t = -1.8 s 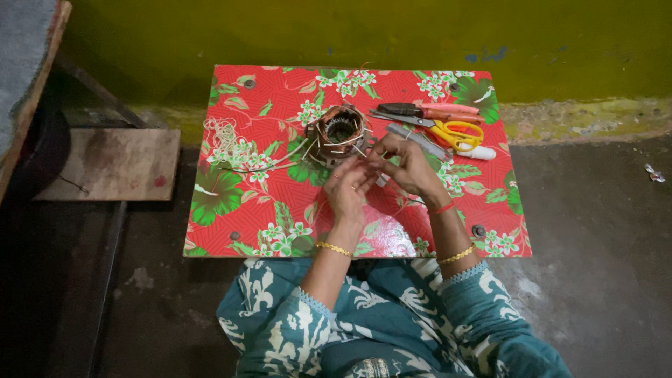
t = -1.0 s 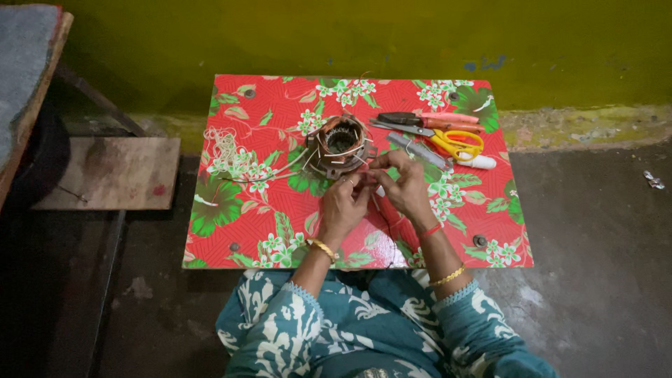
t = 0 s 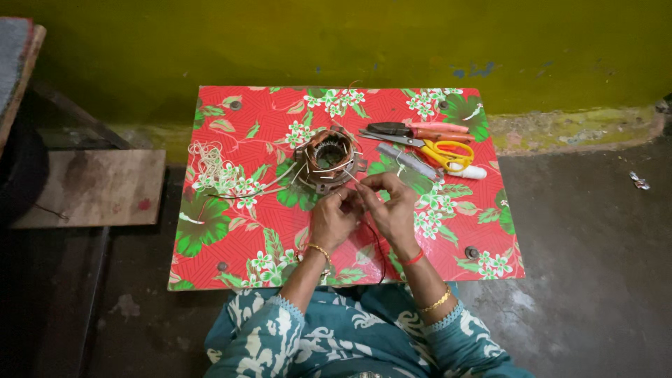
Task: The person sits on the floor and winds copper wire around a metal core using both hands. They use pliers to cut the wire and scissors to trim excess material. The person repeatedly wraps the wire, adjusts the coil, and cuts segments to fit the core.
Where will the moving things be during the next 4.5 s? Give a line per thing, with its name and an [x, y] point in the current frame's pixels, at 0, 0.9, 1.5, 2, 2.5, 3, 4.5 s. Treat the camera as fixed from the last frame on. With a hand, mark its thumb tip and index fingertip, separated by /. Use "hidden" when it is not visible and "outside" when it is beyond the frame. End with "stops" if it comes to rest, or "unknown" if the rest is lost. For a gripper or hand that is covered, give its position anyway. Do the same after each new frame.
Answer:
short white insulation sleeve: hidden hidden [390, 133] [373, 136] [367, 139] stops
left hand: [363, 201]/[356, 202] [375, 212]/[360, 200] [374, 209]/[359, 199] stops
right hand: [363, 187]/[366, 184] [366, 128]/[362, 130] [388, 143]/[387, 136] [378, 147]/[384, 143] [366, 169]/[370, 166] [353, 167]/[365, 159] [361, 164]/[372, 151]

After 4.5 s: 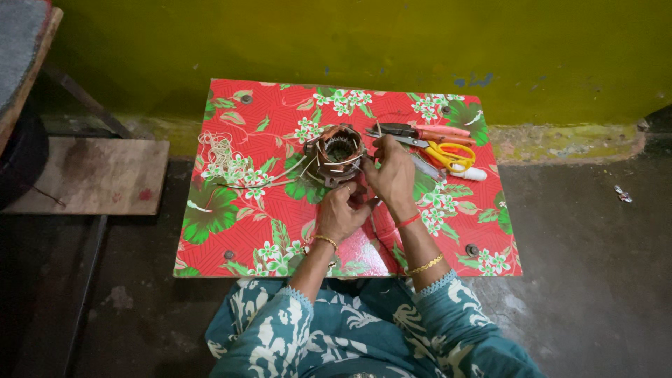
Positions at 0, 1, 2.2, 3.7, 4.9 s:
left hand: [378, 201]/[363, 197] [375, 201]/[364, 196] [374, 200]/[364, 197] [370, 203]/[362, 197] [332, 190]/[329, 190]
right hand: [368, 160]/[379, 147] [376, 152]/[375, 147] [378, 153]/[378, 150] [368, 161]/[372, 153] [405, 149]/[403, 146]

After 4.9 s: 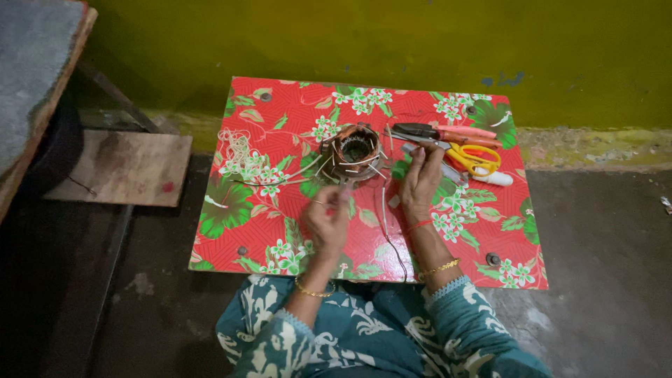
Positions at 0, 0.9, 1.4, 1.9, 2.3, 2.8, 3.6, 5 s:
left hand: [346, 190]/[343, 190] [334, 168]/[333, 173] [338, 163]/[328, 162] [358, 168]/[354, 161] [358, 168]/[355, 163] [359, 167]/[355, 162] [357, 164]/[359, 158] [361, 166]/[359, 154]
right hand: [423, 150]/[421, 148] [417, 146]/[415, 149] [417, 147]/[416, 149] [418, 147]/[416, 150] [416, 148]/[415, 150] [382, 163]/[389, 155] [385, 158]/[388, 154] [413, 148]/[411, 146]

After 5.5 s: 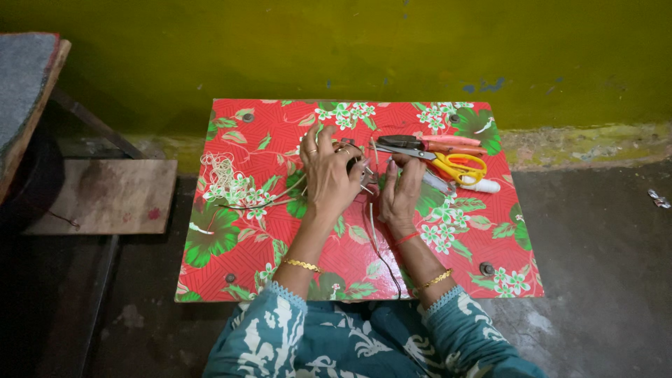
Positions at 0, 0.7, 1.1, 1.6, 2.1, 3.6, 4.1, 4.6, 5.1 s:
left hand: [364, 165]/[358, 158] [359, 159]/[350, 158] [352, 153]/[345, 154] [349, 154]/[343, 155] [329, 147]/[322, 153] [322, 188]/[314, 150] [327, 195]/[319, 151] [336, 196]/[319, 152] [339, 195]/[320, 154]
right hand: [392, 163]/[395, 160] [391, 163]/[395, 160] [391, 163]/[394, 161] [390, 164]/[394, 161] [391, 163]/[394, 162] [394, 164]/[394, 164] [379, 174]/[379, 150] [375, 177]/[367, 155] [373, 176]/[365, 159]

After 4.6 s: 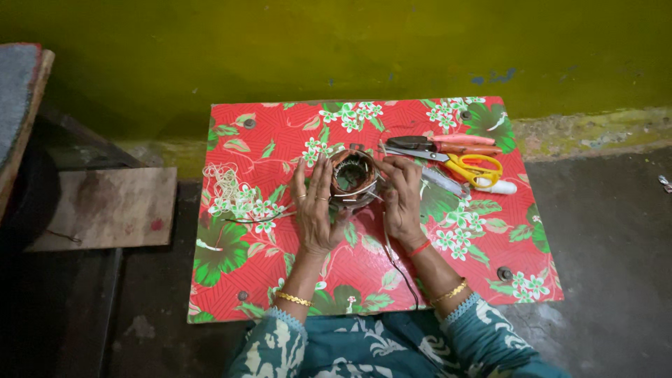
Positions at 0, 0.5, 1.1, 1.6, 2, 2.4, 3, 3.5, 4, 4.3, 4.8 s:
left hand: [348, 208]/[326, 159] [351, 207]/[327, 161] [346, 211]/[327, 163] [346, 207]/[326, 163] [343, 206]/[325, 161] [338, 198]/[328, 161] [345, 194]/[328, 161] stops
right hand: [389, 186]/[378, 160] [387, 185]/[375, 165] [394, 190]/[377, 166] [390, 186]/[374, 169] [390, 184]/[374, 168] [372, 197]/[380, 183] [363, 197]/[369, 191] [371, 198]/[368, 190] [368, 201]/[367, 196] [370, 197]/[369, 191] [365, 198]/[364, 190]

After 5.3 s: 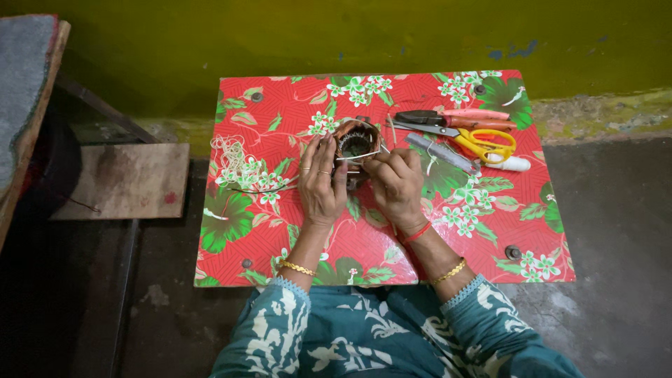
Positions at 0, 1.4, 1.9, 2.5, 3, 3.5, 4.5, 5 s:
right hand: [371, 170]/[366, 162] [359, 176]/[355, 161] [357, 178]/[351, 162] stops

